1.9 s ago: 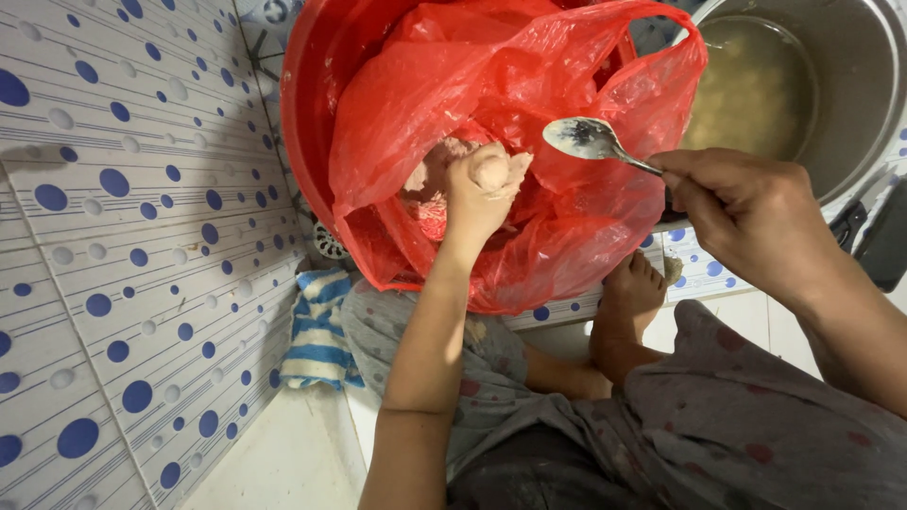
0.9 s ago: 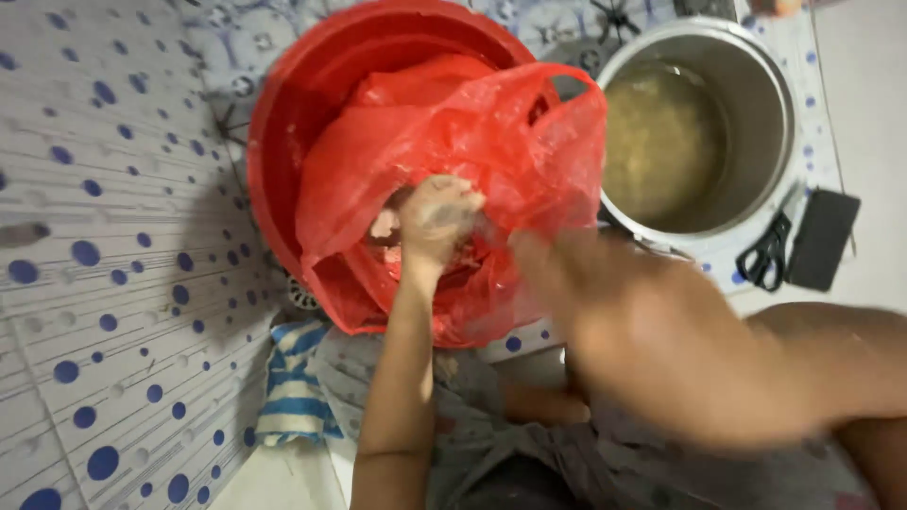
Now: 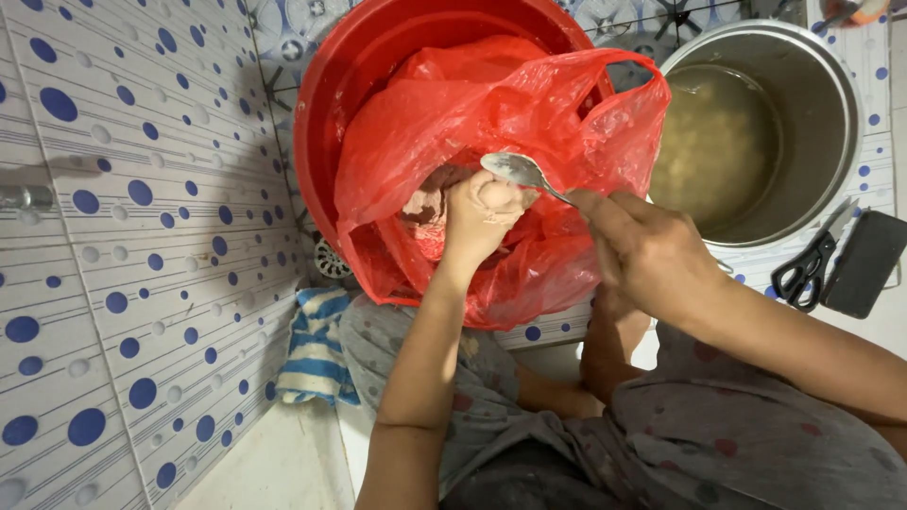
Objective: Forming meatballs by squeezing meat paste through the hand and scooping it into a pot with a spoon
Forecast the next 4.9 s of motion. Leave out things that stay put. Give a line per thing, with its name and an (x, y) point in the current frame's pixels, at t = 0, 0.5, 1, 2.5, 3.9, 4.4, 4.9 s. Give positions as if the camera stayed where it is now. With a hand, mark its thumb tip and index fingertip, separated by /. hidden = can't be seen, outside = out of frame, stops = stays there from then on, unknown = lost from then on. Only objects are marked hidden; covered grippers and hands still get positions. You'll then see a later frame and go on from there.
metal spoon: (524, 174) (521, 200) (742, 102) (538, 231) (618, 159) stops
handful of pink meat paste: (497, 197) (483, 207) (469, 183) (476, 201) (482, 223) (488, 222) (500, 218)
pink meatball: (495, 193) (498, 200) (722, 88) hidden hidden hidden hidden
left hand: (531, 193)/(509, 199) (498, 206)/(503, 198) (488, 175)/(474, 192) (486, 188)/(483, 189) (521, 220)/(494, 232) (524, 223)/(508, 214) (527, 221)/(519, 198)
right hand: (598, 217)/(573, 205) (574, 222)/(560, 219) (786, 145)/(777, 134) (587, 242)/(570, 237) (685, 193)/(670, 181) stops

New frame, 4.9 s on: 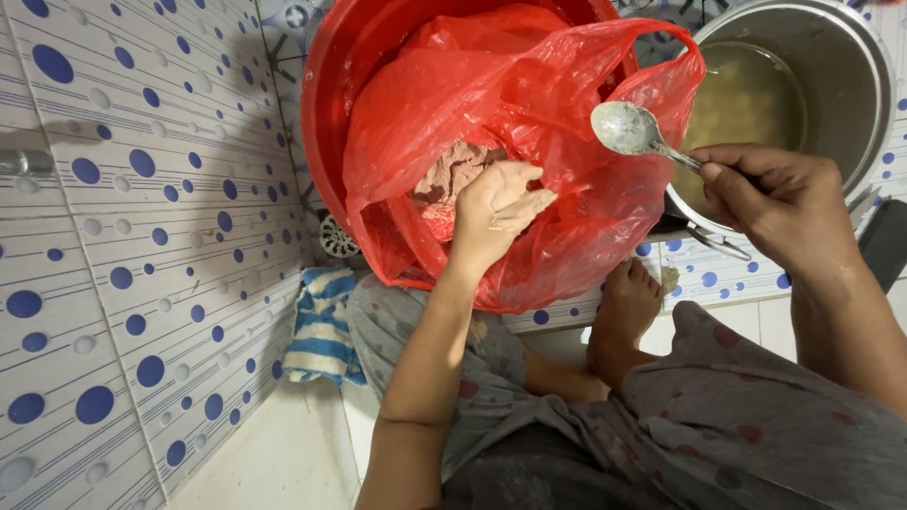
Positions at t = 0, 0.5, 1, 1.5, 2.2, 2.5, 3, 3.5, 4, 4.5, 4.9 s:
metal spoon: (638, 135) (635, 138) (553, 163) (544, 196) (712, 134) (721, 136) (735, 140) (754, 127) (762, 116) (760, 96) (760, 90)
handful of pink meat paste: (513, 197) (503, 196) (510, 197) (501, 198) (462, 170) (451, 177) (459, 181) (489, 190) (467, 188) (482, 193) (486, 189)
pink meatball: (501, 194) (505, 192) (508, 190) (522, 190) hidden hidden hidden hidden hidden hidden hidden
left hand: (541, 200)/(534, 176) (518, 179)/(508, 213) (556, 194)/(527, 205) (533, 197)/(528, 188) (480, 169)/(462, 178) (463, 187)/(442, 169) (482, 195)/(469, 180) (495, 193)/(488, 192) (437, 151)/(460, 158) (497, 170)/(479, 158) (509, 173)/(490, 161)
right hand: (706, 169)/(694, 156) (706, 175)/(691, 163) (632, 215)/(605, 188) (599, 215)/(586, 208) (734, 159)/(728, 148) (786, 177)/(782, 180) (773, 164)/(758, 155) (797, 158)/(781, 150) (803, 150)/(793, 138) (804, 135)/(794, 127) (809, 132)/(799, 123)

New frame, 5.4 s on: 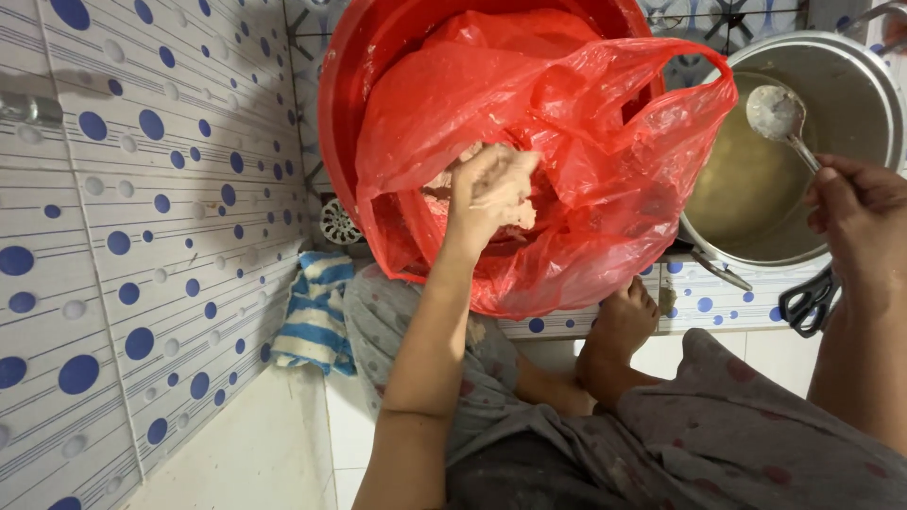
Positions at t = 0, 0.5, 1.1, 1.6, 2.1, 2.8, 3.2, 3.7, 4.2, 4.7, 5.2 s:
metal spoon: (782, 122) (781, 120) (777, 119) (761, 122) (781, 122) (569, 189) (761, 148) (760, 149) (831, 124) (855, 186) outside
handful of pink meat paste: (502, 188) (506, 179) (511, 182) (517, 173) (530, 165) (519, 192) (498, 183) (488, 169) (481, 184) (495, 248) (431, 279)
pink meatball: hidden (503, 164) (511, 175) (514, 167) (524, 175) (538, 186) (747, 128) hidden hidden hidden hidden
left hand: (529, 166)/(527, 175) (527, 159)/(518, 158) (549, 177)/(537, 184) (558, 171)/(540, 165) (570, 170)/(562, 144) (538, 188)/(538, 185) (513, 182)/(507, 186) (502, 176)/(498, 176) (504, 169)/(499, 171) (532, 268)/(516, 264) (415, 244)/(410, 275)
right hand: (825, 168)/(814, 159) (823, 168)/(812, 159) (824, 169)/(812, 160) (809, 175)/(802, 163) (822, 204)/(814, 185) (617, 223)/(603, 218) (807, 201)/(802, 191) (779, 196)/(767, 170) (847, 170)/(839, 164) (886, 255)/(849, 239) outside

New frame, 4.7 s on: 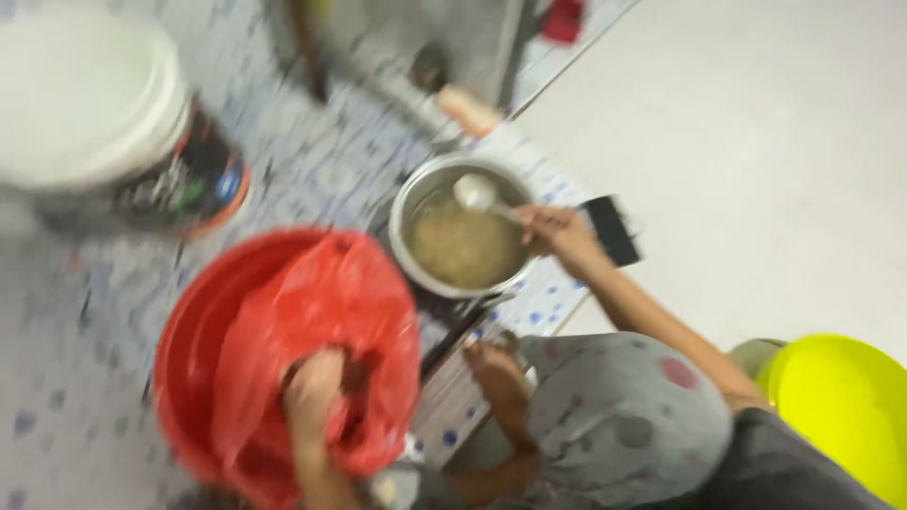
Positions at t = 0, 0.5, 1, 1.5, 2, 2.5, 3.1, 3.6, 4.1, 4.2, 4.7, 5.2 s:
metal spoon: (483, 198) (598, 215) (650, 206) (738, 201) (741, 241) (609, 204) (459, 215) (375, 235) (311, 264) (305, 267) (255, 296) (273, 305)
handful of pink meat paste: (320, 373) (287, 425) (235, 383) (244, 342) (261, 342) (272, 353) (274, 334) (291, 322) (292, 325) (286, 325) (287, 326) (304, 326)
pink meatball: hidden hidden hidden hidden hidden hidden hidden (253, 301) (259, 305) (254, 304) (264, 307) (272, 301)
left hand: (355, 368)/(349, 373) (254, 408)/(265, 433) (211, 366)/(212, 405) (242, 304)/(240, 346) (253, 301)/(247, 324) (191, 303)/(249, 344) (209, 296)/(256, 317) (306, 295)/(289, 297) (299, 301)/(288, 304) (303, 289)/(292, 299) (306, 300)/(284, 291) (302, 310)/(299, 299)
right hand: (527, 218)/(518, 220) (642, 255)/(622, 244) (679, 252)/(663, 235) (764, 260)/(760, 243) (766, 306)/(763, 292) (660, 251)/(645, 239) (514, 248)/(501, 237) (434, 259)/(419, 245) (370, 281)/(356, 270) (364, 282)/(350, 271) (320, 312)/(296, 308) (321, 317)/(307, 314)

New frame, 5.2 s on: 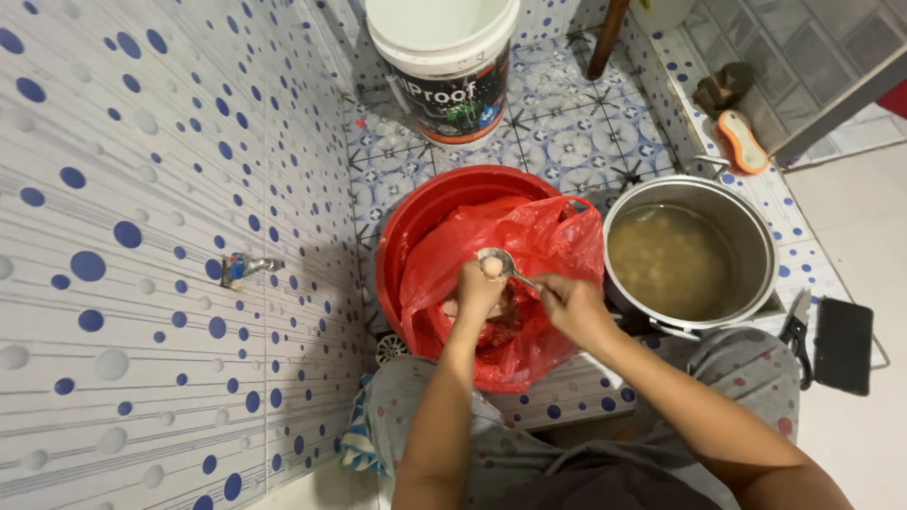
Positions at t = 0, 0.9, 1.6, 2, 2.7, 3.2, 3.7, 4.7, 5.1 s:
metal spoon: (507, 269) (667, 226) (533, 306) (549, 315) (553, 306) (559, 299) (562, 293) (507, 269) (555, 268)
pink meatball: hidden hidden hidden hidden hidden (489, 270) (493, 269) (495, 270) (544, 259)
left hand: (498, 281)/(499, 271) (504, 267)/(485, 268) (516, 269)/(509, 273) (501, 256)/(489, 269) (504, 275)/(499, 277) (513, 267)/(500, 288) (513, 281)/(509, 269) (517, 282)/(515, 288) (505, 276)/(503, 280)
right hand: (541, 295)/(529, 288) (684, 266)/(678, 248) (566, 319)/(557, 317) (584, 334)/(574, 328) (591, 327)/(580, 322) (597, 322)/(588, 316) (601, 317)/(592, 311) (543, 297)/(528, 288) (602, 297)/(590, 284)

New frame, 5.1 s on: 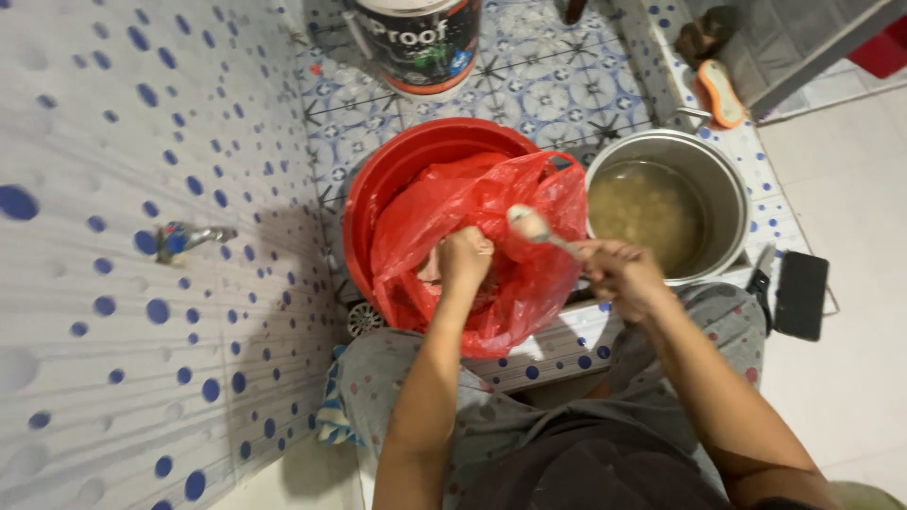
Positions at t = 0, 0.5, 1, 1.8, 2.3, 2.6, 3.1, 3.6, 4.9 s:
metal spoon: (539, 231) (639, 222) (522, 273) (564, 247) (563, 244) (561, 243) (561, 243) (561, 242) (506, 257)
handful of pink meat paste: (472, 254) (469, 256) (484, 256) (474, 259) (482, 269) (476, 263) stops
pink meatball: hidden hidden hidden hidden (475, 244) (473, 244) (470, 243) (466, 242) (492, 251)
left hand: (483, 240)/(481, 244) (489, 244)/(482, 252) (486, 231)/(481, 220) (462, 218)/(476, 246) (497, 249)/(487, 256) (496, 235)/(493, 231) (497, 234)/(490, 233) (492, 246)/(483, 257) (494, 251)/(490, 247)
right hand: (588, 261)/(575, 247) (652, 239)/(650, 234) (551, 287)/(543, 284) (597, 274)/(590, 266) (595, 271)/(588, 264) (594, 272)/(587, 264) (595, 271)/(587, 262) (595, 271)/(587, 262) (543, 268)/(534, 265)

